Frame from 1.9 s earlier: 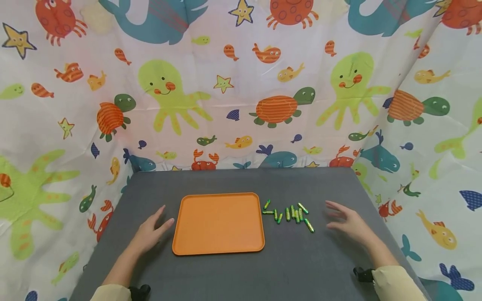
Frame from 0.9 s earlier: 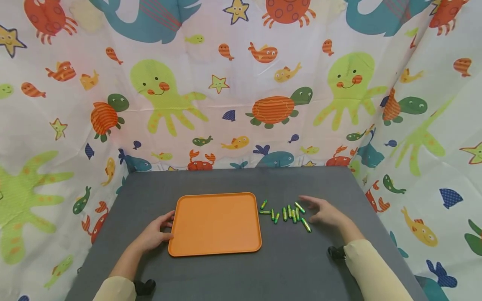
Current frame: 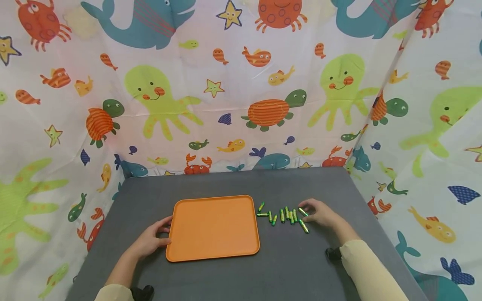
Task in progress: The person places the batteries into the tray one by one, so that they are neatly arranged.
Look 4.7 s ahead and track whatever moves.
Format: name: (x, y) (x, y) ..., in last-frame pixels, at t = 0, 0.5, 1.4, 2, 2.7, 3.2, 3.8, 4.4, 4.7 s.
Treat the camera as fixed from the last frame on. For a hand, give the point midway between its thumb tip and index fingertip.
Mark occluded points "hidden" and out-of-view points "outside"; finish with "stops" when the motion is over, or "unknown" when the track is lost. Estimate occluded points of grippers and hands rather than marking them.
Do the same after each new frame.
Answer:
green and yellow battery: (304, 212) (305, 207) (303, 202) (294, 199) (271, 198) (256, 199) (237, 202) (217, 210) (212, 215)
right hand: (301, 212) (304, 206) (302, 201) (292, 199) (271, 197) (255, 198) (237, 202) (217, 210) (213, 214)

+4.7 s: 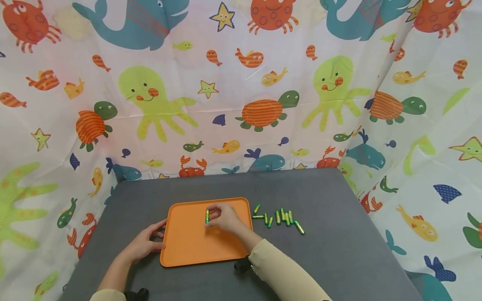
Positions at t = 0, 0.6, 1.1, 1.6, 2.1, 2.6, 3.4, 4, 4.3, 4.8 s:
green and yellow battery: (207, 217) (197, 222) stops
right hand: (208, 216) (198, 222) (198, 222) (201, 215) (211, 203) (229, 196) (267, 196) (289, 207) (298, 213) (300, 222)

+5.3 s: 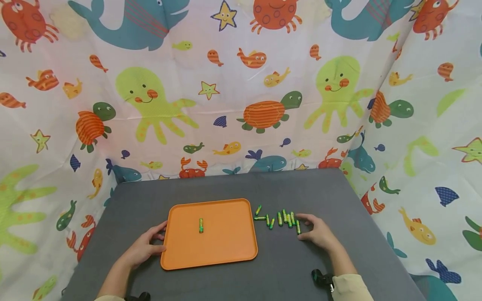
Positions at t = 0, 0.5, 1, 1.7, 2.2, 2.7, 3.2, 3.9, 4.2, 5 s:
green and yellow battery: (298, 227) (301, 225) (301, 217) (290, 212) (277, 210) (265, 211) (253, 210) (237, 213) (228, 215) (214, 220)
right hand: (297, 225) (300, 225) (300, 216) (290, 211) (276, 209) (265, 210) (253, 208) (237, 212) (228, 215) (215, 221)

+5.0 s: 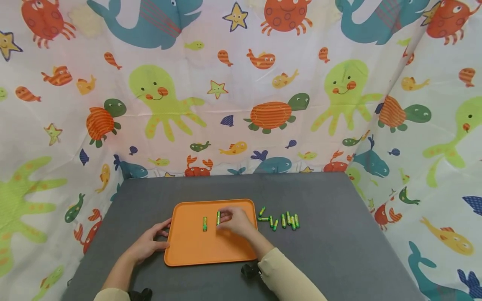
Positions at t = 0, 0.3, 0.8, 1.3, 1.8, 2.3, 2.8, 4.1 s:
green and yellow battery: (218, 217) (214, 220) (210, 221) stops
right hand: (219, 218) (215, 220) (211, 221) (211, 221) (212, 222) (213, 222) (216, 217) (254, 209)

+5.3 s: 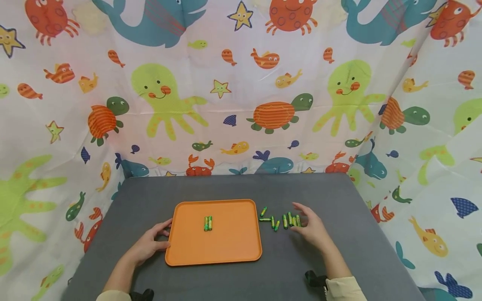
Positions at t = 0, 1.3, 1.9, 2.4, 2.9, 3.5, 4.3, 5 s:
green and yellow battery: (298, 221) (302, 223) (298, 213) (285, 211) (275, 208) (259, 212) (247, 212) (236, 214)
right hand: (293, 214) (302, 222) (298, 212) (286, 210) (275, 208) (260, 211) (248, 212) (237, 213)

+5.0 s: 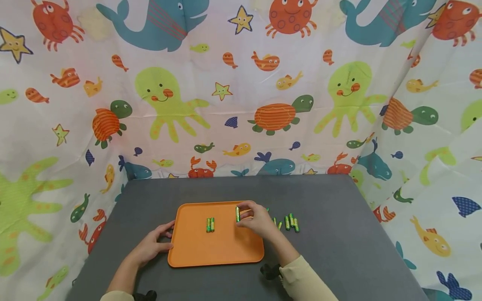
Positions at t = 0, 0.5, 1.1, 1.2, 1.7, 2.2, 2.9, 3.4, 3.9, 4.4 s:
green and yellow battery: (238, 215) (229, 217) (221, 221) (220, 221) (217, 223) (217, 224) (215, 224) (216, 223) (220, 224) (220, 224)
right hand: (239, 214) (231, 216) (222, 221) (221, 222) (219, 222) (219, 222) (218, 224) (219, 223) (223, 219) (229, 215)

